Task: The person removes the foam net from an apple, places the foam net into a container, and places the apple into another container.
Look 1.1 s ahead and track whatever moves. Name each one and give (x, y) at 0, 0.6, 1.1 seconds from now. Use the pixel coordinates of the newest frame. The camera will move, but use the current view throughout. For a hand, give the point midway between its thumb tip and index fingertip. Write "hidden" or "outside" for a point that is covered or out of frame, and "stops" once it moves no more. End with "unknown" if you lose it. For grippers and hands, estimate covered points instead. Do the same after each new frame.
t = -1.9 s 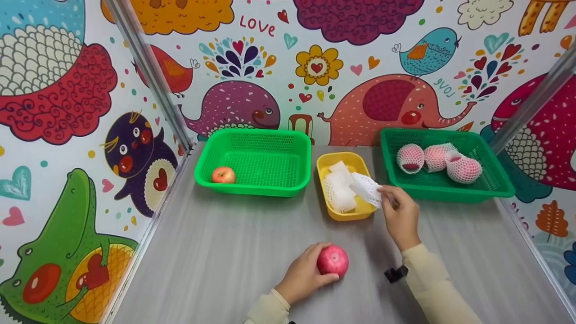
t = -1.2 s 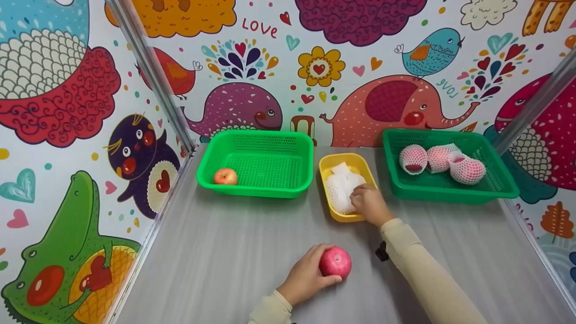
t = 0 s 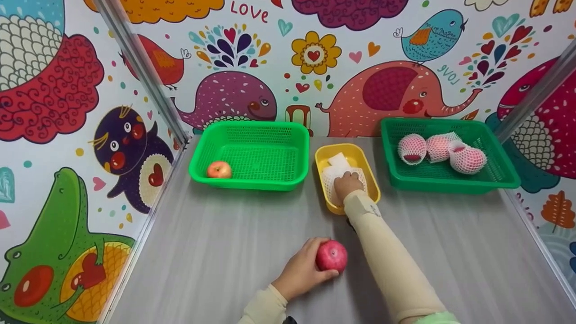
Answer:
red apple: (331, 257) (309, 219) (257, 162)
left hand: (335, 260) (314, 220) (260, 165)

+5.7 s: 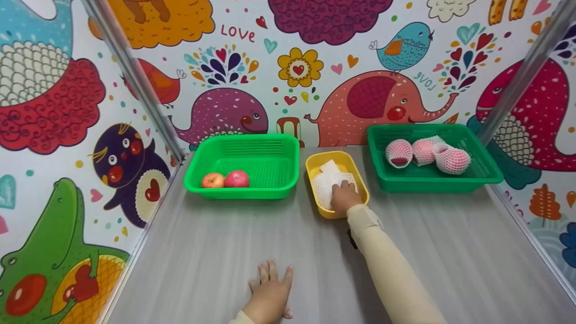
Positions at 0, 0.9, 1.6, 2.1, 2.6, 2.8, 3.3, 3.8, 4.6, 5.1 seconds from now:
red apple: (453, 160) (453, 160) (448, 155) (449, 158) (451, 160) (452, 162) (452, 166) (447, 168) (447, 150) (430, 148)
white foam net: (452, 159) (452, 159) (445, 154) (447, 157) (449, 159) (450, 162) (450, 166) (446, 168) (446, 151) (430, 149)
left hand: (292, 294) (292, 295) (298, 290) stops
right hand: (331, 201) (335, 198) (434, 154) (441, 162) (452, 169) (455, 170) (453, 164) (448, 166) (447, 154) (427, 153)

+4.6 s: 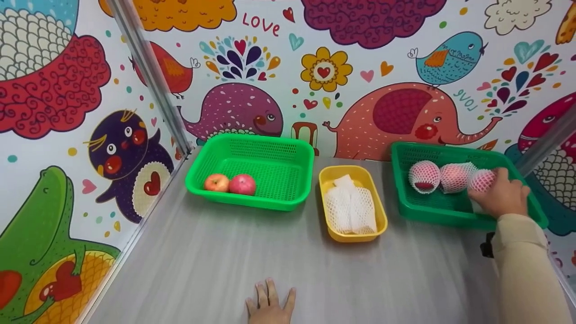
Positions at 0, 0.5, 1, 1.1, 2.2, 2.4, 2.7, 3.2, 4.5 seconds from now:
red apple: (483, 183) (466, 180) (448, 182) (448, 182) (430, 205) (420, 209) (398, 211) (359, 244) (331, 275)
white foam net: (482, 184) (465, 180) (448, 183) (447, 183) (431, 207) (420, 210) (396, 213) (357, 244) (330, 275)
left hand: (300, 316) (298, 318) (294, 321) (294, 321) outside stops
right hand: (482, 186) (460, 183) (443, 186) (442, 186) (428, 205) (417, 211) (394, 216) (355, 248) (331, 277)

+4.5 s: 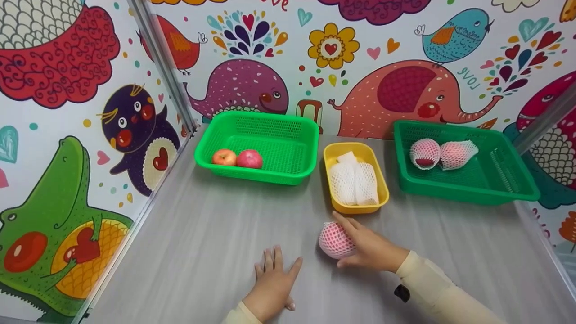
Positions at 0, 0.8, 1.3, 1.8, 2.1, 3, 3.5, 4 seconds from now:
red apple: (337, 239) (338, 241) (334, 240) (334, 251) (332, 252) (339, 264) stops
white foam net: (336, 239) (338, 241) (337, 241) (339, 249) (355, 215) (350, 149) (342, 166) (343, 167)
left hand: (299, 287) (328, 245) (335, 246) (335, 249) (337, 253) (345, 269) stops
right hand: (335, 243) (336, 244) (336, 243) (337, 247) (354, 218) (356, 152) (339, 172) (343, 180)

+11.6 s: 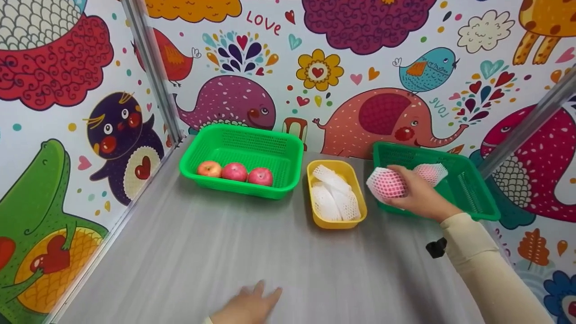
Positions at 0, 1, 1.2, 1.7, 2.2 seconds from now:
red apple: (389, 185) (337, 240) (336, 246) (321, 254) hidden
white foam net: (386, 184) (334, 241) (334, 247) (322, 255) hidden
left hand: (286, 309) (320, 244) (319, 250) (312, 255) unknown
right hand: (385, 189) (331, 244) (330, 248) (322, 255) unknown

